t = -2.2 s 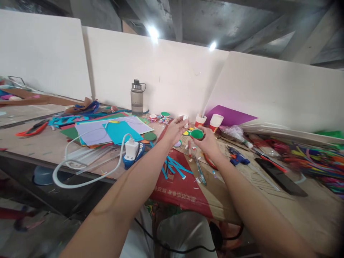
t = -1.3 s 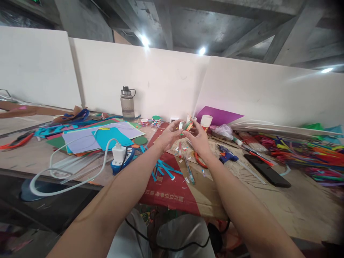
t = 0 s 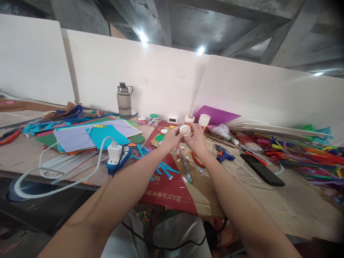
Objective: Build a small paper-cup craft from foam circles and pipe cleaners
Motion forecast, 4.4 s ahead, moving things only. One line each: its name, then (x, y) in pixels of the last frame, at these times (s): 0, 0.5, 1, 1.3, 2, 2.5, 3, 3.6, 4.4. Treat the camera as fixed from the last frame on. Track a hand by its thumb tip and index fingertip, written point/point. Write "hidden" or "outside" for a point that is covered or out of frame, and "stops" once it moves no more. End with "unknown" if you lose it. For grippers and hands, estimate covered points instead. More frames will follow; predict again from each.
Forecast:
left hand: (187, 134)/(187, 129) (184, 127)/(187, 121) (183, 126)/(186, 120) (183, 127)/(186, 120) (183, 127)/(186, 120) (182, 126)/(185, 122) (182, 126)/(186, 127) (180, 128)/(183, 124) (175, 123)/(181, 126)
right hand: (185, 136)/(185, 125) (184, 132)/(186, 120) (187, 129)/(187, 121) (184, 132)/(187, 119) (185, 130)/(186, 120) (186, 131)/(185, 120) (182, 132)/(184, 122) (178, 135)/(183, 119) (180, 137)/(178, 123)

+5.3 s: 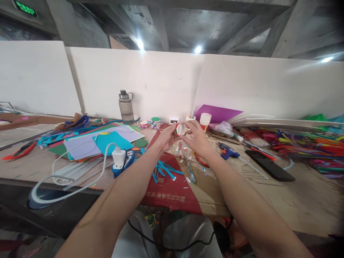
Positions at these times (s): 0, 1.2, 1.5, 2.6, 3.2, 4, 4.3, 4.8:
white paper cup bottom: (181, 130) (186, 130) (186, 130) (181, 129) (182, 131) (174, 131) (177, 131) (183, 133)
left hand: (176, 122)/(180, 125) (181, 125)/(182, 124) (183, 127)/(184, 123) (176, 123)/(183, 126) (176, 123)/(182, 126) (174, 129)/(175, 125) (178, 130)/(180, 126) (182, 128)/(187, 124)
right hand: (181, 137)/(180, 123) (188, 126)/(188, 127) (187, 126)/(188, 130) (184, 130)/(185, 122) (182, 136)/(182, 125) (180, 135)/(179, 125) (178, 140)/(177, 124) (188, 132)/(189, 134)

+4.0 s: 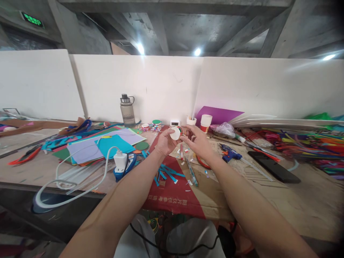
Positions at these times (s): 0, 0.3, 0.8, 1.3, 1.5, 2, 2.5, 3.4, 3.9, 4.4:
white paper cup bottom: (175, 133) (178, 134) (184, 135) (186, 134) (183, 136) (182, 139) (183, 139) (179, 164) stops
left hand: (175, 131)/(175, 128) (178, 132)/(181, 128) (183, 131)/(188, 126) (185, 130)/(191, 130) (180, 129)/(187, 133) (180, 128)/(186, 140) (179, 129)/(186, 140) (160, 121)/(172, 127) (163, 122)/(175, 124) (159, 121)/(171, 125)
right hand: (181, 137)/(180, 127) (179, 142)/(178, 126) (189, 134)/(190, 136) (191, 137)/(192, 139) (189, 138)/(190, 141) (186, 137)/(184, 136) (189, 135)/(188, 135) (182, 158)/(181, 161) (173, 147)/(175, 148) (165, 155)/(171, 151)

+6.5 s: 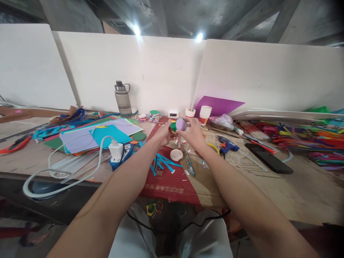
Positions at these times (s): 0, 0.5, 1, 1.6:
cup bottom with green circle: (174, 126) (175, 138) (172, 141) (172, 141)
small white disc: (166, 126) (166, 126) (166, 127) (179, 122)
left hand: (171, 119)/(180, 125) (176, 133)/(174, 136) (174, 127)/(170, 132) (181, 124)/(177, 126)

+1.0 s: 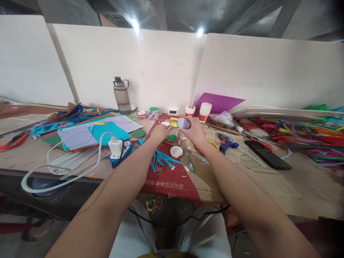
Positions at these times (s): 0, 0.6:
small white disc: (166, 124) (179, 119)
left hand: (174, 124)/(170, 129) (181, 120)/(177, 123)

